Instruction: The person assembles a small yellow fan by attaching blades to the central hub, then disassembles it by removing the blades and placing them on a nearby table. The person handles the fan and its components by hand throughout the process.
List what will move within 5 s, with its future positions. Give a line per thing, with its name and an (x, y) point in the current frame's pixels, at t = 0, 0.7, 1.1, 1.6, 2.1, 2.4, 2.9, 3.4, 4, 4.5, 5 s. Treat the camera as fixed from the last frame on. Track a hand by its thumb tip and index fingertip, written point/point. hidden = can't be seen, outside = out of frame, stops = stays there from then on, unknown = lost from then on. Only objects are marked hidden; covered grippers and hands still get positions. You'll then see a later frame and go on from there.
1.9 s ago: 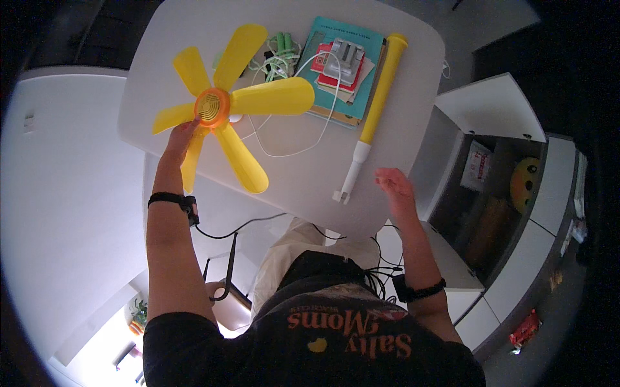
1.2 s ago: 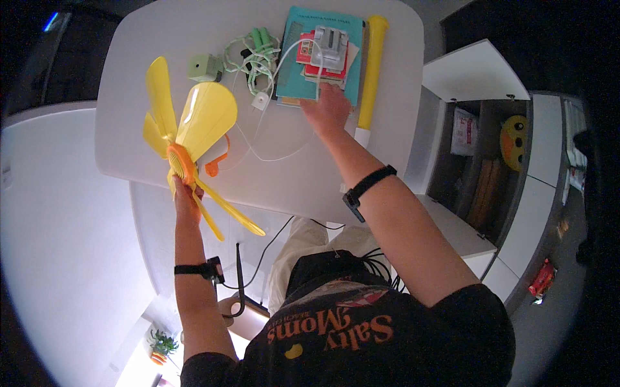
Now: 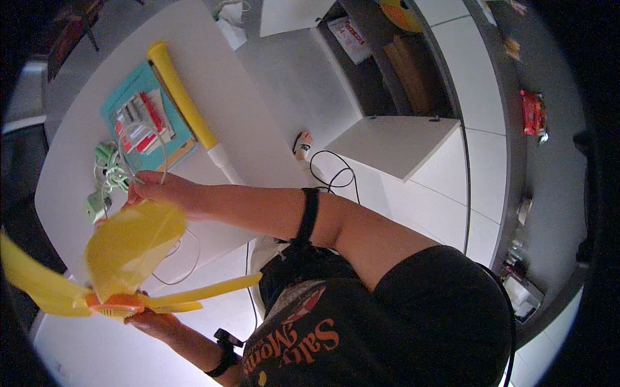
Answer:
yellow six-blade fan with white cord: (118, 290) (304, 59) (316, 76) (345, 80) (370, 79) (371, 79) (370, 85) (382, 84) (363, 73) (317, 82) (267, 78)
left hand: (115, 322)/(110, 294) (292, 66)/(279, 71) (299, 64)/(281, 54) (341, 86)/(332, 80) (335, 111)/(327, 108) (331, 115)/(325, 112) (321, 116)/(316, 113) (316, 117)/(312, 115) (305, 123)/(303, 120) (290, 97)/(277, 90) (248, 90)/(223, 74)
right hand: (136, 183)/(128, 190) (326, 73)/(323, 65) (322, 89)/(314, 89) (342, 88)/(337, 86) (356, 89)/(363, 89) (356, 92)/(363, 91) (365, 101)/(373, 97) (381, 98)/(388, 100) (363, 89)/(369, 87) (314, 99)/(318, 96) (277, 101)/(276, 94)

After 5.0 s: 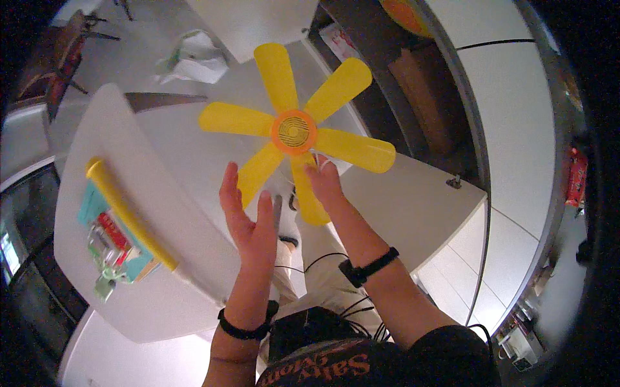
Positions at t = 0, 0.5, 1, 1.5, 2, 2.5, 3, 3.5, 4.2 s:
yellow six-blade fan with white cord: (294, 132) (320, 201) (160, 380) (145, 370) (137, 333) (137, 334) (128, 318) (109, 328) (122, 315)
left hand: (265, 196)/(231, 167) (190, 347)/(158, 331) outside/(156, 374) (148, 379)/(151, 363) (140, 343)/(146, 332) (139, 342)/(143, 330) (127, 337)/(128, 324) (104, 339)/(110, 322) (127, 326)/(112, 304)
right hand: (304, 166)/(304, 154) (341, 253)/(349, 228) (209, 385)/(189, 372) (165, 375)/(156, 365) (154, 303)/(157, 289) (152, 342)/(158, 337) (139, 325)/(144, 324) (128, 331)/(130, 337) (136, 333)/(132, 319)

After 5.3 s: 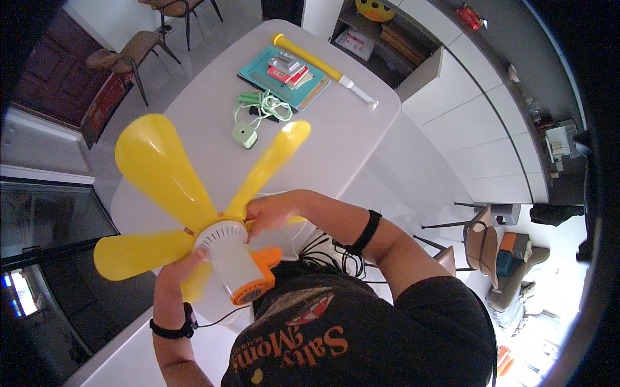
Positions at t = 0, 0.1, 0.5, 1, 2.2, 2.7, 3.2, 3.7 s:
yellow six-blade fan with white cord: (222, 239) (220, 233) (229, 251) (194, 206) (200, 209) (208, 216) (213, 223) (218, 229)
left hand: (207, 248)/(209, 230) (203, 243)/(204, 223) (201, 258)/(207, 242) (160, 235)/(159, 224) (196, 211)/(194, 209) (199, 222)/(194, 217) (202, 231)/(212, 228) (226, 245)/(206, 224)
right hand: (253, 245)/(235, 238) (247, 242)/(233, 237) (259, 247)/(257, 244) (222, 215)/(225, 215) (228, 218)/(223, 197) (237, 228)/(244, 221) (233, 228)/(234, 221) (244, 234)/(243, 229)

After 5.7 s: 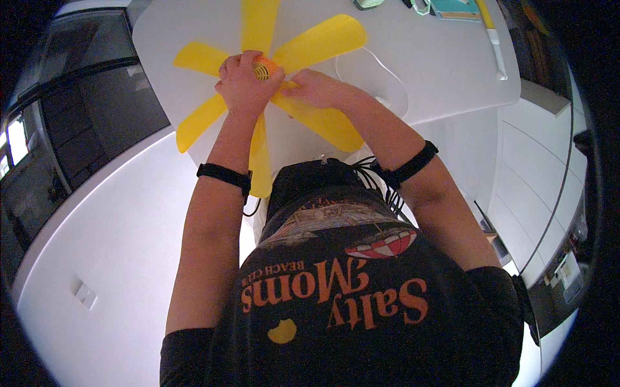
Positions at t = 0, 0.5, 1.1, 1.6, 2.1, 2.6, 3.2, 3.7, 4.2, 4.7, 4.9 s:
yellow six-blade fan with white cord: (262, 74) (251, 75) (189, 82) (132, 17) (117, 10) (110, 92) (120, 91) (104, 79) (88, 156) (99, 144) (83, 129)
left hand: (277, 72)/(257, 56) (239, 56)/(232, 55) (144, 73)/(175, 44) (81, 52)/outside (65, 134)/(137, 15) (64, 135)/(118, 64) (57, 130)/(99, 60) (53, 121)/(103, 55) (52, 175)/(91, 86) (59, 174)/(104, 83) (63, 190)/(95, 101)
right hand: (278, 93)/(289, 97) (314, 85)/(308, 78) (219, 96)/outside (103, 49)/outside unknown

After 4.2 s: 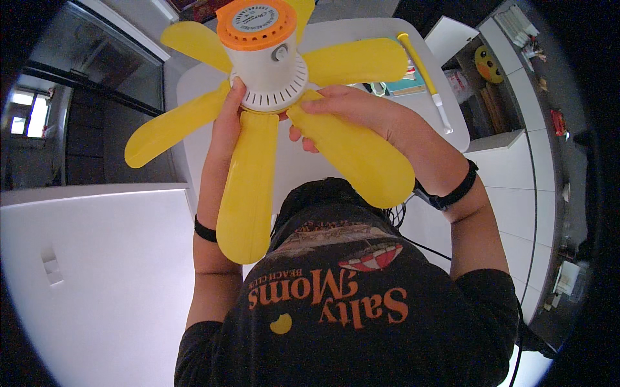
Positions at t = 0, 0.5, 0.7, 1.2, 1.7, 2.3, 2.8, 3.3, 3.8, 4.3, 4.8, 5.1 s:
yellow six-blade fan with white cord: (269, 82) (266, 86) (268, 75) (293, 60) (248, 83) (195, 204) (208, 263) (210, 331) (259, 346) (335, 361) outside outside
left hand: (236, 77)/(258, 70) (221, 86)/(256, 75) (215, 94)/(248, 78) (208, 122)/(228, 114) (207, 104)/(235, 84) (190, 225)/(189, 198) (206, 285)/(210, 268) (219, 347)/(215, 333) (271, 352)/(262, 346) (347, 356)/(338, 356) outside outside
right hand: (302, 103)/(286, 116) (296, 105)/(282, 119) (297, 99)/(282, 111) (316, 88)/(303, 92) (287, 109)/(271, 115) (309, 147)/(312, 108) (329, 137)/(334, 133) (229, 222)/(232, 218) (205, 269)/(210, 260) (249, 335)/(252, 325) (284, 383)/(287, 377) outside

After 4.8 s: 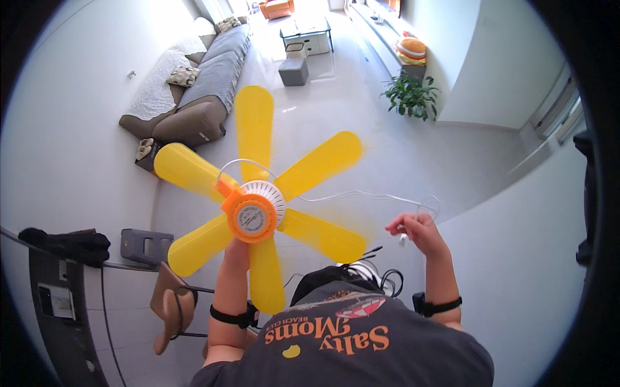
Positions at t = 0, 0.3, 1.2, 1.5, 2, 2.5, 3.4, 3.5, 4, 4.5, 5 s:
yellow six-blade fan with white cord: (257, 209) (212, 176) (208, 64) (201, 59) (213, 39) (226, 35) (251, 53) (251, 54) (252, 44) (255, 45) (246, 34)
left hand: (245, 217)/(258, 205) (203, 184)/(214, 176) (200, 65)/(208, 65) (196, 59)/(201, 59) (208, 39)/(213, 40) (221, 33)/(225, 36) (246, 54)/(249, 55) (245, 55)/(248, 56) (247, 42)/(250, 43) (251, 43)/(256, 44) (243, 37)/(240, 40)
right hand: (402, 221)/(396, 236) (311, 142)/(310, 154) (285, 48)/(291, 51) (256, 38)/(262, 41) (259, 28)/(260, 31) (265, 26)/(266, 29) (276, 56)/(278, 54) (276, 56)/(279, 54) (261, 40)/(262, 44) (263, 50)/(259, 48) (253, 36)/(250, 40)

